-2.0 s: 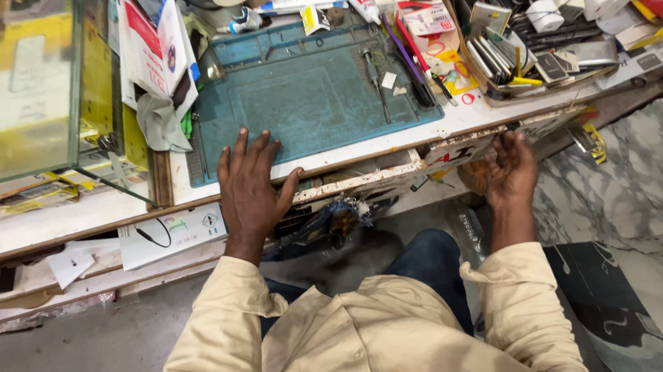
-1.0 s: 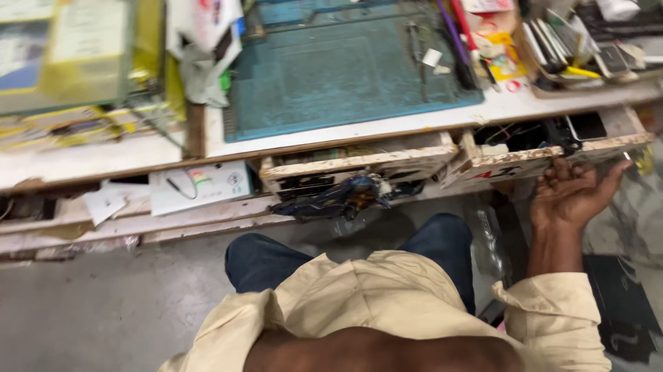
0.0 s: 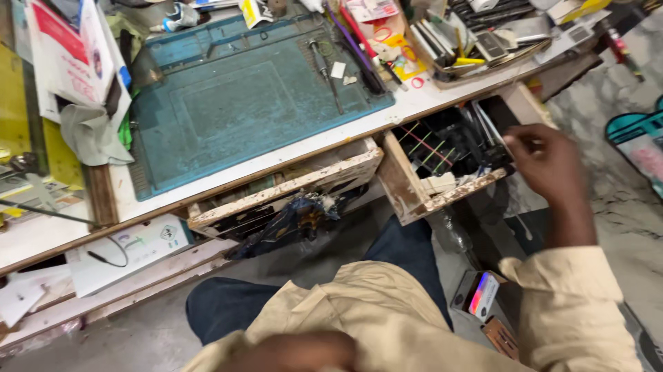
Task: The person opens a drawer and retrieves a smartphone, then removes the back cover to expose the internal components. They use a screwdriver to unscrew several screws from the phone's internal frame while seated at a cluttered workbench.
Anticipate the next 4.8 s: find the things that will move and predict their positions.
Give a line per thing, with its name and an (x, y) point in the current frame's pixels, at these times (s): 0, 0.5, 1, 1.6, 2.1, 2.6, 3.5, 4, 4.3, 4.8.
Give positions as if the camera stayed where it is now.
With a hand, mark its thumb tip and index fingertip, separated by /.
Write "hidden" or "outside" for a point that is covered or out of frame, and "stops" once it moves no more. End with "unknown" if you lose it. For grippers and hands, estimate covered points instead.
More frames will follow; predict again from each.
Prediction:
blue smartphone: hidden hidden hidden hidden hidden hidden (441, 159) (334, 216) (294, 226) (293, 228)
striped phone case: hidden hidden hidden hidden hidden hidden (441, 159) (334, 216) (294, 226) (293, 228)
rubber-banded bundle of dark phone parts: (427, 147) (427, 147) (419, 147) (463, 127) (437, 132) stops
red and white packet: hidden hidden hidden (432, 147) (423, 130) (424, 135) (408, 142) stops
left hand: (342, 323)/(368, 298) (258, 158)/(237, 124) (257, 158)/(233, 130) (257, 156)/(236, 131) (255, 155)/(235, 131) (253, 157)/(237, 132) (268, 169)/(260, 152) (327, 213)/(316, 163) (233, 213)/(305, 172) (237, 209)/(301, 177)
right hand: (509, 143)/(514, 138) (464, 134)/(460, 122) (422, 159)/(417, 139) (449, 148)/(464, 114) (414, 149)/(429, 149) (409, 166)/(421, 135) (466, 183)/(475, 175) (375, 269)/(381, 216) (467, 191)/(526, 187) (451, 157)/(445, 154)

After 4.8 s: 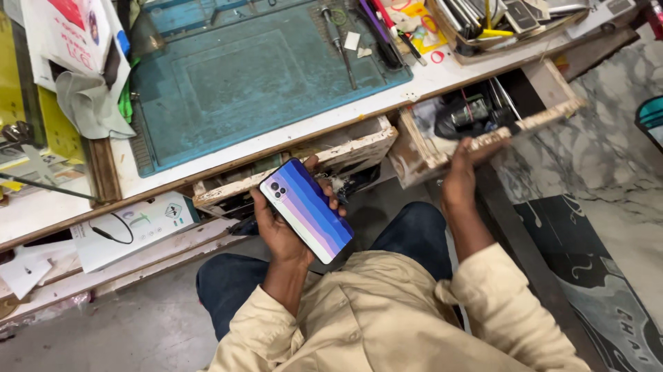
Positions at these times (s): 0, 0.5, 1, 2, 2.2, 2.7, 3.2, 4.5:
chipped white wooden drawer: (487, 122) (467, 119) stops
blue smartphone: (306, 211) (309, 208) (316, 223) (321, 265) (331, 262) (325, 250) (278, 243) (300, 258)
striped phone case: (306, 211) (311, 207) (318, 222) (324, 265) (333, 261) (333, 249) (319, 248) (321, 256)
left hand: (248, 191)/(314, 157) (326, 222)/(309, 191) (342, 239)/(291, 207) (337, 288)/(306, 248) (340, 282)/(319, 247) (342, 279)/(314, 213) (299, 273)/(271, 210) (274, 235)/(311, 211)
right hand: (471, 136)/(461, 134) (369, 194)/(366, 175) (346, 230)/(336, 218) (338, 246)/(319, 233) (348, 253)/(333, 239) (341, 236)/(326, 221) (346, 241)/(332, 212) (321, 229)/(322, 197)

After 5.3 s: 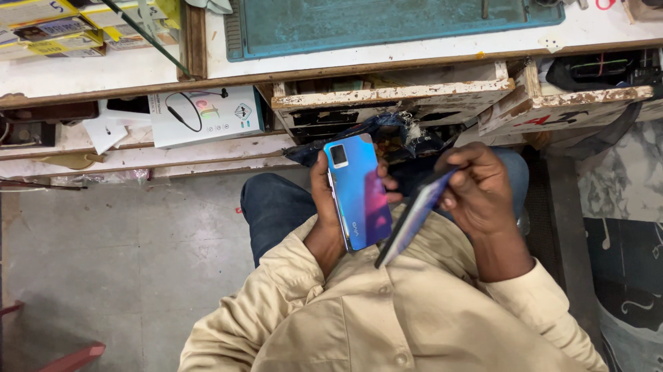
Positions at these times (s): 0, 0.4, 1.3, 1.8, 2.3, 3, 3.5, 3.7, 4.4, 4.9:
blue smartphone: (357, 192) (345, 191) (334, 195) (326, 198) (303, 185) (322, 125) (337, 111) (342, 110) (358, 110) (354, 51)
striped phone case: (416, 215) (459, 183) (432, 15) hidden hidden hidden hidden hidden hidden outside
phone back cover, blue outside and black inside: (358, 192) (346, 191) (335, 195) (326, 198) (300, 184) (341, 124) (400, 70) (404, 72) (423, 73) outside
left hand: (318, 152)/(376, 147) (302, 149)/(362, 147) (291, 153)/(346, 147) (285, 158)/(337, 148) (252, 149)/(308, 129) (274, 84)/(331, 49) (269, 70)/(340, 25) (276, 73)/(340, 39) (335, 94)/(349, 61) (351, 48)/(345, 31)
right hand: (459, 175)/(455, 160) (531, 162)/(527, 148) (454, 74)/(474, 62) unknown

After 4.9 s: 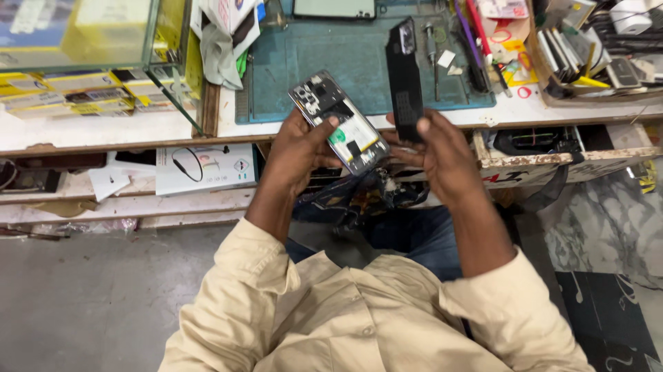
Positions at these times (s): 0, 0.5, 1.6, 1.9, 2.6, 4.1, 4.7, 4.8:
blue smartphone: (338, 122) (343, 81) (343, 91) (344, 91) (335, 90) stops
phone back cover, blue outside and black inside: (405, 81) (384, 46) (378, 53) (382, 41) stops
left hand: (335, 120)/(331, 107) (342, 79)/(335, 62) (340, 105)/(336, 103) (333, 107)/(336, 104) (319, 165)/(337, 161) (319, 189)/(327, 183) (318, 130)/(313, 109) (311, 114)/(308, 92)
right hand: (425, 119)/(407, 110) (396, 52)/(410, 25) (376, 78)/(384, 69) (359, 127)/(365, 89) (356, 110)/(366, 63) (358, 95)/(368, 76) (385, 77)/(380, 70) (399, 72)/(390, 63)

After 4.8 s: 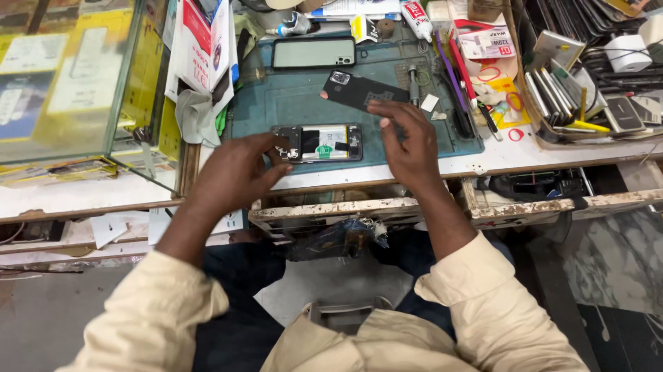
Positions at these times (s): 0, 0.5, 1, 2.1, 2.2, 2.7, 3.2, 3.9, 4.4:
blue smartphone: (317, 144) (322, 142) (320, 142) (336, 126) (335, 126) (336, 127) (336, 126) (319, 127) (319, 127)
grey precision screwdriver: (414, 88) (414, 88) (415, 87) (386, 107) (383, 109) (380, 110) (380, 108) (307, 92) (317, 102)
left hand: (291, 170)/(288, 146) (320, 164)/(310, 109) (317, 170)/(312, 116) (330, 153)/(316, 109) (330, 153)/(315, 108) (331, 154)/(315, 108) (327, 158)/(313, 105) (308, 157)/(295, 109) (307, 157)/(294, 113)
right hand: (382, 120)/(372, 111) (405, 90)/(411, 76) (399, 84)/(419, 73) (386, 115)/(394, 77) (386, 118)/(390, 79) (381, 119)/(385, 78) (371, 117)/(382, 78) (308, 108)/(305, 66) (315, 111)/(315, 72)

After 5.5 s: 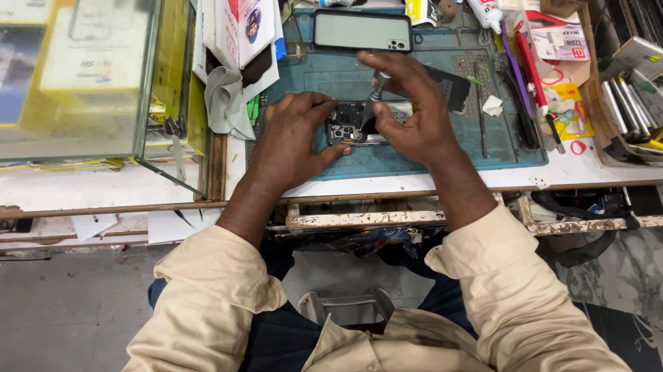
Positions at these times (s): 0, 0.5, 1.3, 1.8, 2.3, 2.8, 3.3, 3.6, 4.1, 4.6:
grey precision screwdriver: (376, 95) (379, 92) (374, 98) (374, 96) (377, 96) (455, 50) (469, 47) (473, 41) (386, 82) (387, 81)
left hand: (347, 155)/(335, 102) (335, 108)/(348, 68) (322, 124)/(336, 97) stops
right hand: (373, 101)/(368, 59) (378, 108)/(372, 59) (394, 112)/(365, 66) (393, 106)/(367, 60) (372, 104)/(377, 51) (436, 43)/(455, 36) (459, 41)/(464, 39) (452, 37)/(471, 28) (372, 91)/(391, 46) (369, 91)/(387, 53)

